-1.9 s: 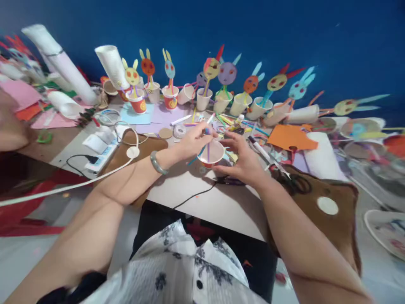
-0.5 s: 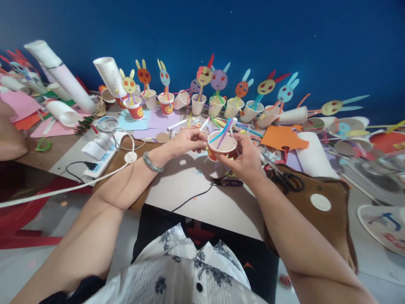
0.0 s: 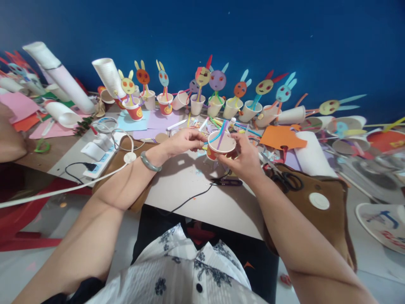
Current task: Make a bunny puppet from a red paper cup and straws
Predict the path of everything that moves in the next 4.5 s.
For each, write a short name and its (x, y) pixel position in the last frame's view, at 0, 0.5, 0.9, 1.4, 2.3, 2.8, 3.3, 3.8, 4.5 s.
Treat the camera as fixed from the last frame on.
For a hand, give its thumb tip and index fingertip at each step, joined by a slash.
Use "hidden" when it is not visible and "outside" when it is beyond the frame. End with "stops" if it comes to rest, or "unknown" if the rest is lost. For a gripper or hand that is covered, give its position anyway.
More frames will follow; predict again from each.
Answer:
red paper cup with straws: (220, 146) (214, 148) (210, 155) (211, 159) (209, 159) (211, 159) (212, 158) stops
left hand: (208, 146)/(208, 143) (209, 140)/(208, 132) (210, 147)/(203, 148) (218, 145)/(204, 153) (219, 148)/(210, 152) (219, 150)/(210, 154) (215, 150)/(206, 152) (215, 143)/(202, 148) (215, 140)/(206, 146)
right hand: (212, 154)/(225, 138) (211, 156)/(220, 143) (213, 152)/(215, 146) (216, 148)/(214, 150) (212, 152)/(210, 153) (215, 152)/(217, 154) (225, 145)/(223, 146) (222, 153)/(225, 155) (219, 150)/(226, 150)

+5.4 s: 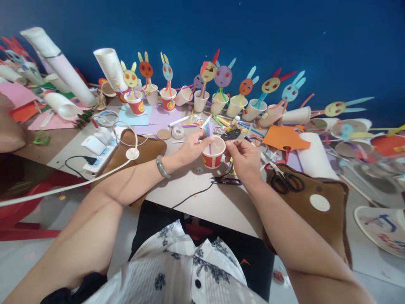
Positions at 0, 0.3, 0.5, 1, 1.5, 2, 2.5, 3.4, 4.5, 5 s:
left hand: (218, 135)/(209, 142) (218, 135)/(208, 142) (216, 132)/(209, 138) (216, 132)/(207, 139) (223, 142)/(212, 146) (221, 141)/(207, 146) (222, 142)/(212, 148) (220, 146)/(210, 147) (223, 148)/(214, 148) (220, 144)/(216, 146)
right hand: (222, 139)/(226, 147) (224, 137)/(228, 147) (224, 137)/(228, 149) (223, 145)/(224, 143) (219, 152)/(220, 153) (219, 151)/(224, 155) (216, 151)/(221, 155) (216, 149)/(223, 156) (218, 149)/(222, 155) (218, 148)/(220, 149)

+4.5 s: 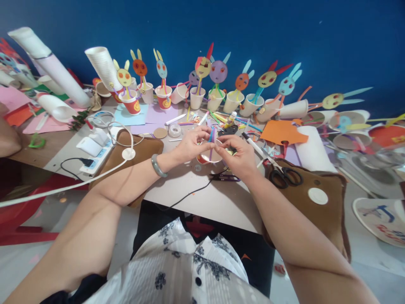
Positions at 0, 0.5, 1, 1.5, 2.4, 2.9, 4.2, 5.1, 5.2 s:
left hand: (219, 145)/(211, 145) (216, 141)/(213, 143) (213, 139)/(211, 139) (213, 141)/(212, 141) (212, 139)/(210, 140) (213, 136)/(210, 136) (216, 142)/(212, 143) (214, 135)/(209, 136) (214, 134)/(209, 134)
right hand: (214, 146)/(220, 152) (214, 144)/(217, 146) (218, 154)/(221, 156) (222, 151)/(229, 154) (219, 144)/(230, 143) (222, 136)/(225, 137) (216, 145)/(225, 149) (220, 147)/(227, 141) (223, 143)/(225, 140)

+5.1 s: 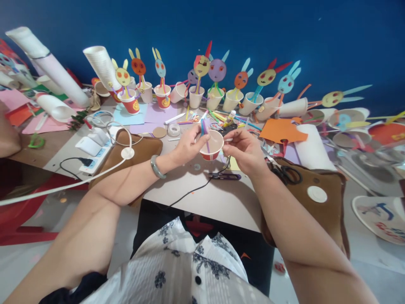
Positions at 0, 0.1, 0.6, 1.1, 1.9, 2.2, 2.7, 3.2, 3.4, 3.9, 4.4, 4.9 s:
red paper cup with straws: (211, 146) (210, 146) (211, 149) (212, 160) (210, 158) (213, 154) (221, 148) (223, 146) (227, 145) (224, 150) (224, 153) (222, 153)
left hand: (212, 134)/(208, 135) (212, 132)/(208, 132) (214, 135)/(211, 136) (219, 138)/(216, 138) (219, 138)/(216, 135) (215, 130)/(213, 133) (213, 130)/(204, 134) (213, 133)/(206, 129) (212, 129)/(210, 126) (211, 129)/(207, 133) (210, 128)/(201, 137) (213, 132)/(198, 137)
right hand: (219, 146)/(225, 140) (222, 142)/(224, 139) (221, 139)/(225, 141) (225, 136)/(227, 139) (222, 141)/(224, 143) (230, 137)/(231, 140) (242, 131)/(243, 135) (249, 128)/(247, 132) (253, 125)/(250, 132) (251, 128)/(250, 134) (250, 131)/(251, 138) (244, 133)/(246, 139)

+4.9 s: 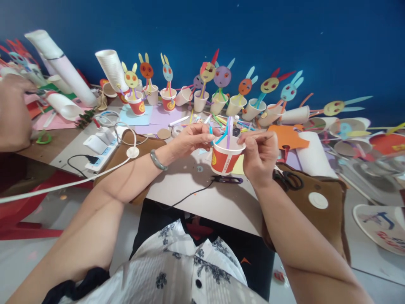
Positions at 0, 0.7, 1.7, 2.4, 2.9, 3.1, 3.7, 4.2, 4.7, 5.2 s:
red paper cup with straws: (226, 156) (221, 160) (208, 155) (210, 159) (209, 160) (209, 160) (212, 158) (209, 159) stops
left hand: (218, 135)/(203, 140) (214, 149)/(218, 139) (221, 139)/(219, 140) (224, 144)/(209, 147) (223, 146)/(207, 148) (221, 145)/(210, 148) (219, 140)/(212, 143) (223, 139)/(212, 143) (224, 145)/(213, 144) (221, 146)/(213, 145)
right hand: (249, 138)/(250, 144) (238, 142)/(242, 146) (217, 149)/(226, 152) (219, 149)/(229, 151) (217, 149)/(228, 151) (216, 149)/(225, 152) (220, 142)/(219, 146) (217, 145)/(216, 152) (217, 146)/(215, 153) (216, 146)/(218, 145)

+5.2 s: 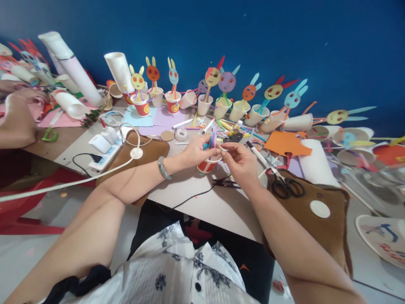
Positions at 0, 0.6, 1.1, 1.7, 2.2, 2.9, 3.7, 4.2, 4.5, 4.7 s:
red paper cup with straws: (208, 161) (214, 163) (219, 169) (219, 168) (237, 152) (227, 160) (229, 157) (230, 155) (230, 153) (231, 151)
left hand: (224, 150)/(216, 149) (223, 152)/(214, 155) (232, 159)/(221, 161) (232, 162)/(224, 158) (231, 170)/(226, 141) (223, 171)/(213, 167) (225, 164)/(214, 164) (229, 163)/(216, 162) (228, 159)/(222, 152) (225, 162)/(227, 133)
right hand: (219, 150)/(221, 149) (221, 157)/(223, 161) (221, 159)/(223, 161) (225, 159)/(227, 160) (244, 144)/(249, 149) (233, 151)/(237, 155) (235, 149)/(240, 155) (236, 148)/(239, 153) (238, 145)/(243, 152) (238, 143)/(246, 151)

